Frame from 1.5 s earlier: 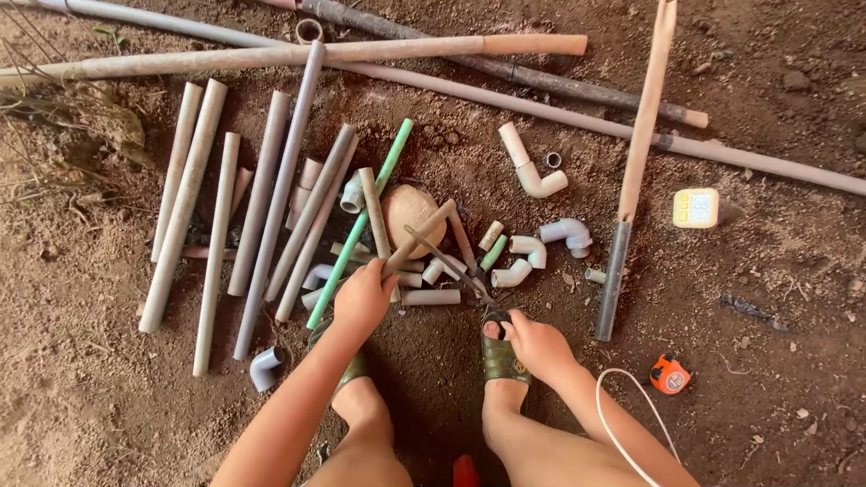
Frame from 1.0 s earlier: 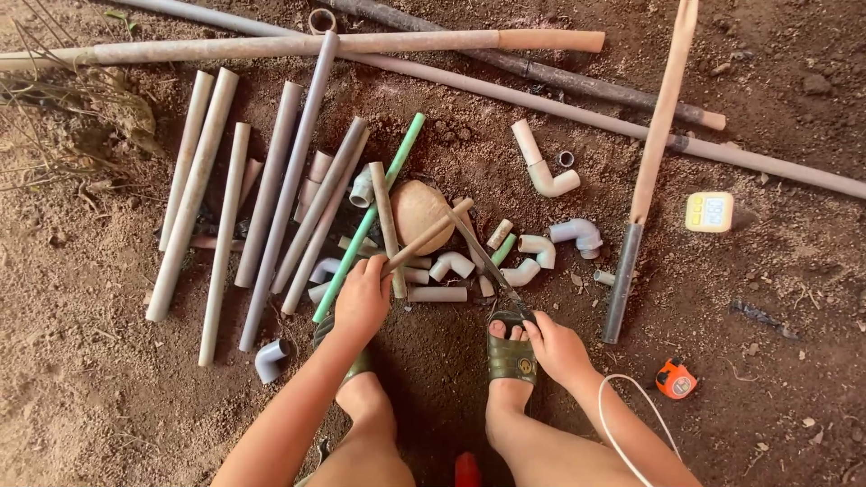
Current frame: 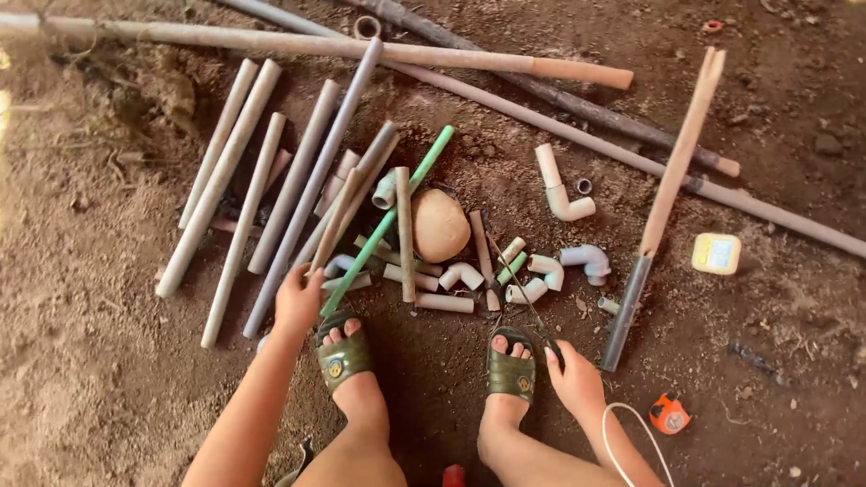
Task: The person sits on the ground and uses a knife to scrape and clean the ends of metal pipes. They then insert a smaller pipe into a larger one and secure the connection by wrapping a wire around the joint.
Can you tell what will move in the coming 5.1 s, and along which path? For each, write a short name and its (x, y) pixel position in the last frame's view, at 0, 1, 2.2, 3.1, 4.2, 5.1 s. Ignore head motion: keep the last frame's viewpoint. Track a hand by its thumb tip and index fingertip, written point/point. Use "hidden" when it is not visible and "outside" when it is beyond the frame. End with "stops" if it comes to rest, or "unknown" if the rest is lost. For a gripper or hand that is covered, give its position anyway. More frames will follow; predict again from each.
rusty knife with black handle: (525, 298) (533, 286) (533, 286) (543, 290) (463, 298) (462, 297)
short brown pipe: (333, 227) (443, 258) (514, 284) (384, 324) (431, 341) (448, 311)
left hand: (320, 271)/(314, 266) (411, 296)/(431, 310) (445, 310)/(461, 300) (366, 249)/(385, 261) (470, 329)/(459, 291) (473, 319)/(467, 299)
right hand: (547, 352)/(554, 344) (493, 310)/(498, 290) (530, 275)/(526, 267) (540, 321)/(566, 293) (515, 349)/(514, 336) (510, 347)/(527, 332)

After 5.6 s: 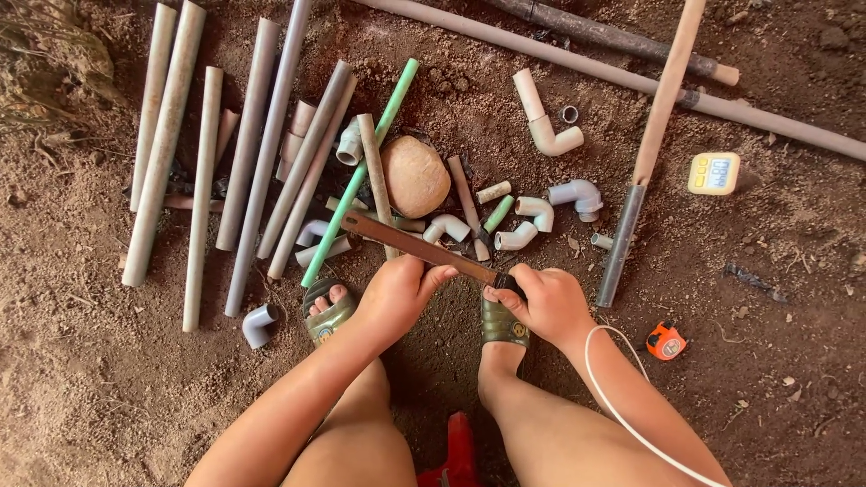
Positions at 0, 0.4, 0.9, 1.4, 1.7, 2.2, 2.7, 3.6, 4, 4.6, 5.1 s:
rusty knife with black handle: (433, 254) (426, 266) (414, 276) (431, 260) (460, 208) (437, 265) (428, 256) (484, 214) (488, 227) (488, 261) (566, 244)
short brown pipe: (420, 273) (414, 272) (417, 314) (418, 271) (409, 262) (407, 283) (408, 272) (317, 226) (281, 241) (286, 253) (235, 240)
left hand: (444, 269)/(429, 268) (456, 280)/(431, 260) (461, 290)/(452, 280) (456, 267)/(423, 281) (446, 248)/(423, 273) (459, 280)/(423, 275) (452, 268)/(415, 282) (328, 228)/(322, 200) (310, 239)/(303, 238) (304, 262)/(300, 265) (265, 263)/(271, 280)
right hand: (495, 293)/(515, 277) (496, 295)/(493, 304) (496, 298)/(477, 310) (495, 283)/(483, 303) (508, 275)/(504, 279) (497, 289)/(488, 320) (490, 284)/(489, 296) (525, 271)/(525, 275) (529, 278)/(526, 285) (515, 306)/(523, 295) (559, 287)/(556, 307)

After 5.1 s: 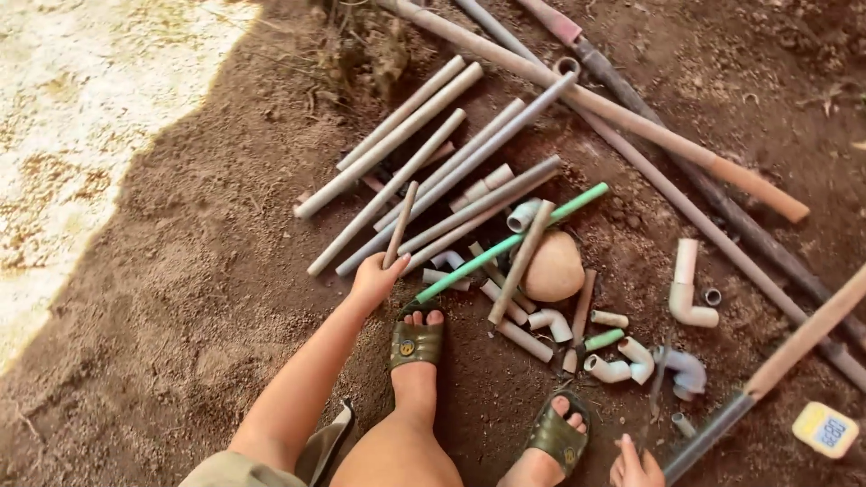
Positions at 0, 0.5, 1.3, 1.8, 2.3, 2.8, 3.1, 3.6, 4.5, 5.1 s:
rusty knife with black handle: (652, 399) (628, 391) (625, 396) (628, 397) (623, 395) (628, 400) (629, 403) (623, 402) outside outside
short brown pipe: (399, 227) (427, 222) (406, 227) (392, 204) (407, 221) (429, 248) (408, 228) (476, 259) (802, 332) outside
short grey-tan pipe: (521, 262) (521, 262) (521, 262) (521, 262) (521, 262) (521, 262) (521, 262) (521, 262) (841, 353) outside
slim pinkish-beige pipe: (479, 221) (479, 221) (479, 221) (479, 221) (479, 221) (479, 221) (487, 221) (500, 252) stops
left hand: (408, 257)/(400, 272) (416, 256)/(403, 258) (432, 251)/(419, 254) (402, 246)/(398, 236) (403, 258)/(388, 260) (406, 274)/(394, 272) (418, 275)/(412, 274) (465, 284)/(451, 284) (715, 421)/(693, 408) outside
right hand: (625, 433)/(611, 450) (610, 433)/(609, 456) (606, 432)/(602, 451) (608, 434)/(607, 457) (604, 434)/(602, 454) (608, 439)/(604, 443) (610, 443)/(606, 444) (606, 447)/(615, 450) outside/(827, 477) unknown

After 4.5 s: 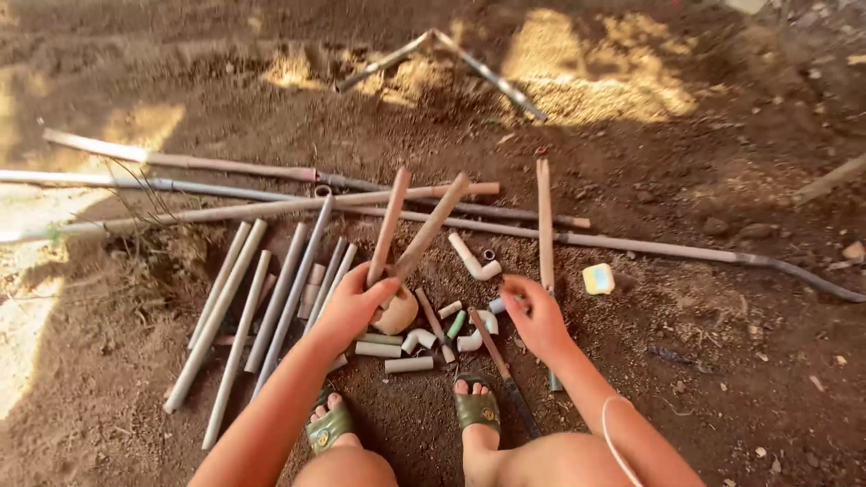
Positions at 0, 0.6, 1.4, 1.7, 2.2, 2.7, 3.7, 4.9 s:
short brown pipe: (387, 227) (498, 325) (511, 282) (530, 289) (536, 306) (553, 328) (546, 347) (520, 330)
short grey-tan pipe: (430, 227) (590, 232) (665, 223) (676, 232) (687, 235) (724, 242) (717, 251) (677, 227)
left hand: (396, 282)/(396, 287) (479, 378)/(442, 350) (533, 297)/(501, 294) (560, 300)/(543, 283) (563, 317)/(539, 316) (579, 331)/(548, 341) (581, 354)/(550, 351) (564, 340)/(519, 334)
right hand: (503, 294)/(503, 280) (620, 225)/(587, 223) (688, 197)/(660, 214) (719, 216)/(672, 218) (734, 220)/(678, 224) (767, 223)/(707, 235) (760, 236)/(692, 248) (715, 215)/(648, 230)

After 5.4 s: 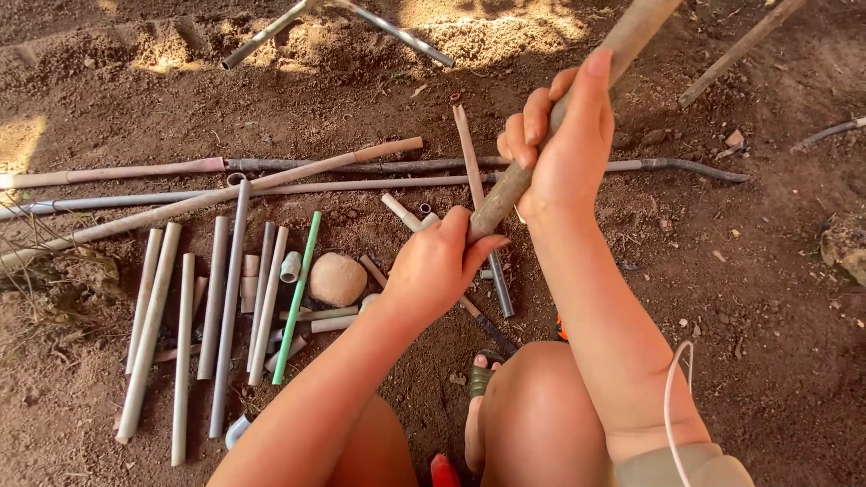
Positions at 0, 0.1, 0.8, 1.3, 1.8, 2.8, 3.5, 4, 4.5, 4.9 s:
short brown pipe: (453, 250) (452, 247) (453, 227) (463, 239) (458, 239) (458, 254) (471, 213) (396, 251) (412, 226) (445, 196)
short grey-tan pipe: (574, 111) (570, 112) (608, 108) (619, 118) (621, 114) (618, 112) (634, 122) (496, 229) (478, 249) (500, 235)
long pale grey pipe: (184, 358) (184, 358) (184, 358) (184, 358) (184, 358) (184, 358) (184, 358) (184, 358) (184, 358) (180, 338)
left hand: (499, 241)/(458, 242) (496, 237)/(458, 239) (493, 226)/(461, 225) (494, 237)/(490, 187) (492, 245)/(481, 225) (515, 260)/(453, 161) (436, 253)/(411, 258) (378, 275)/(349, 258) (149, 278)/(143, 296) (173, 415)/(165, 429)
right hand: (601, 58)/(551, 96) (599, 62)/(552, 98) (621, 89)/(573, 115) (647, 103)/(596, 113) (647, 103)/(590, 118) (633, 114)/(565, 132) (631, 116)/(591, 125) (428, 271)/(418, 205) (447, 252)/(444, 231) (473, 227)/(478, 245)

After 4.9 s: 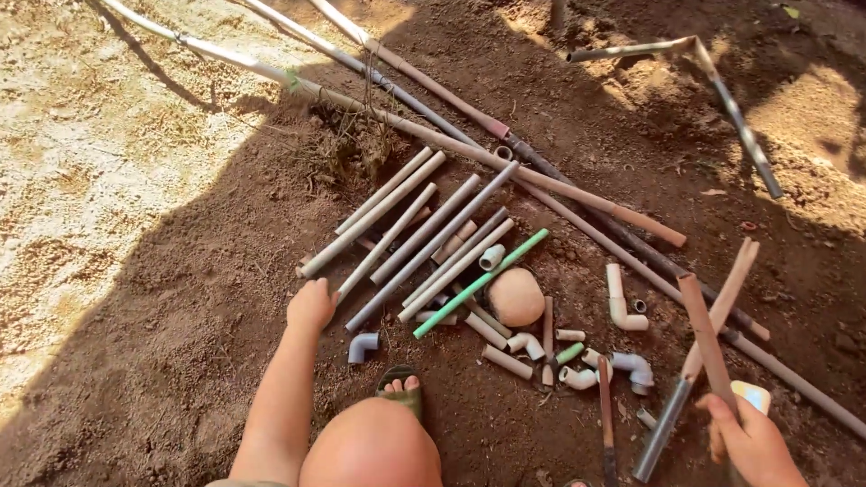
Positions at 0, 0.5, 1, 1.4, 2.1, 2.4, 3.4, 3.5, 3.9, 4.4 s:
short brown pipe: (705, 338) (635, 318) (637, 297) outside outside (849, 388) (849, 362) (849, 358) (861, 374) outside
short grey-tan pipe: (737, 430) (675, 384) (699, 379) outside outside outside outside outside outside hidden
long pale grey pipe: (384, 243) (385, 240) (449, 208) (732, 43) outside outside outside outside outside outside
left hand: (338, 292)/(325, 295) (331, 297)/(330, 296) (450, 261)/(440, 272) outside/(804, 184) outside outside outside outside outside outside
right hand: (712, 394)/(695, 412) (644, 362)/(650, 367) (671, 358)/(666, 352) (777, 428)/(744, 395) outside/(829, 388) outside/(789, 391) (861, 412)/(802, 388) (863, 401)/(799, 384) (856, 409)/(809, 399) outside/(841, 405)

